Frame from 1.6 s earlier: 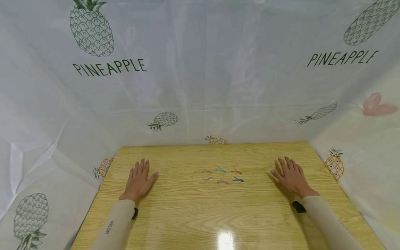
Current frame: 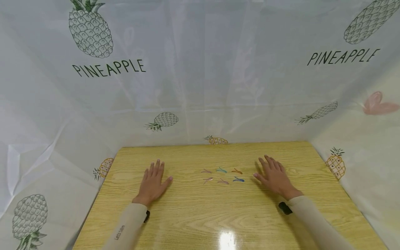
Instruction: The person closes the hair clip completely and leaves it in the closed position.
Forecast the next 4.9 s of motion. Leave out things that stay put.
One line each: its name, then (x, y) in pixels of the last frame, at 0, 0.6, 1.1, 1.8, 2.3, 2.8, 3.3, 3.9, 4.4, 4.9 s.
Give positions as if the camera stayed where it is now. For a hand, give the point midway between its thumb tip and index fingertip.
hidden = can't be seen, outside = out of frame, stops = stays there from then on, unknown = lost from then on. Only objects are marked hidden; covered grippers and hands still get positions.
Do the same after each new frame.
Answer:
left hand: (166, 172) (177, 175) (185, 179) (196, 184) (200, 186) (202, 187) stops
right hand: (260, 168) (247, 171) (237, 175) (225, 178) (219, 181) (214, 182) (211, 183) (211, 183) (211, 184) (210, 187)

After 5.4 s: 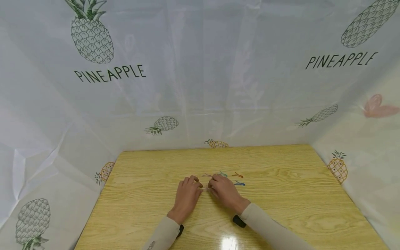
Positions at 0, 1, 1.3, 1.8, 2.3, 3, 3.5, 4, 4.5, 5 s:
pink hair clip: (206, 188) (204, 194) (203, 196) (203, 197) (200, 196) (197, 193) (191, 191) (186, 191) stops
left hand: (203, 193) (201, 199) (201, 200) (201, 200) (198, 200) (194, 199) (188, 196) (184, 194) stops
right hand: (210, 193) (206, 198) (207, 200) (205, 200) (203, 200) (200, 197) (193, 195) (190, 194) stops

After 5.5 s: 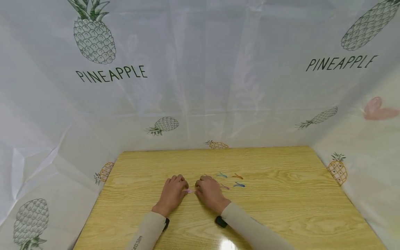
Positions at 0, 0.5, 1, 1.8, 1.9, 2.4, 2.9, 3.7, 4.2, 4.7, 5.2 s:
pink hair clip: (208, 175) (208, 175) (208, 175) (208, 175) (208, 175) (206, 176) (205, 180) (204, 191) (204, 196) (202, 201) (201, 199)
left hand: (189, 193) (196, 188) (201, 183) (204, 180) (204, 180) (204, 183) (204, 183) (201, 194) (200, 200) (201, 204) (199, 204)
right hand: (196, 193) (206, 185) (211, 180) (211, 178) (211, 179) (210, 180) (209, 185) (207, 195) (205, 200) (204, 205) (204, 203)

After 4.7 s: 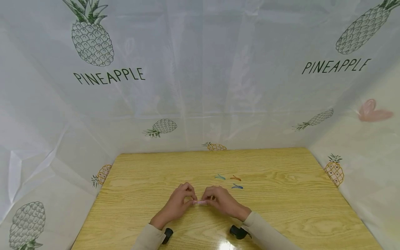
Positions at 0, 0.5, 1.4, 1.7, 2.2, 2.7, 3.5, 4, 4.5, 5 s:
pink hair clip: (200, 203) (199, 200) (195, 203) (190, 204) (183, 204) stops
left hand: (199, 206) (197, 205) (192, 209) (187, 211) (180, 209) (180, 207) (182, 206) (194, 204) (205, 203) (211, 197)
right hand: (202, 207) (202, 205) (199, 206) (193, 208) (187, 207) (187, 205) (188, 205) (198, 200) (213, 194) (223, 191)

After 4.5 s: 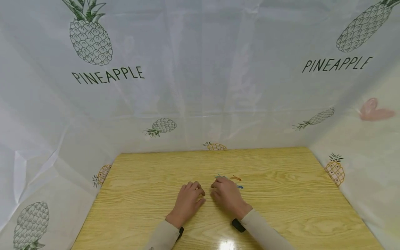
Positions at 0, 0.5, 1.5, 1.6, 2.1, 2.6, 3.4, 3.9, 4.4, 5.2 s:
pink hair clip: (223, 188) (223, 188) (221, 187) (221, 187) (220, 189) (215, 192) (211, 198) (208, 198) (206, 201) (204, 199)
left hand: (206, 202) (212, 197) (218, 192) (218, 192) (219, 194) (213, 193) (208, 201) (205, 203) (204, 206) (201, 204)
right hand: (213, 193) (224, 190) (227, 192) (226, 192) (225, 192) (221, 196) (216, 201) (212, 203) (211, 206) (208, 203)

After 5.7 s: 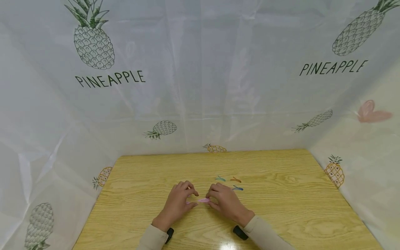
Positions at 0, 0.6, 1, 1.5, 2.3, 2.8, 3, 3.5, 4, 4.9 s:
left hand: (198, 204) (196, 203) (195, 200) (196, 200) (197, 200) (197, 200) (198, 200) (205, 193) (212, 188) (217, 184)
right hand: (207, 205) (204, 202) (202, 199) (202, 199) (202, 198) (203, 198) (203, 198) (210, 192) (220, 185) (226, 183)

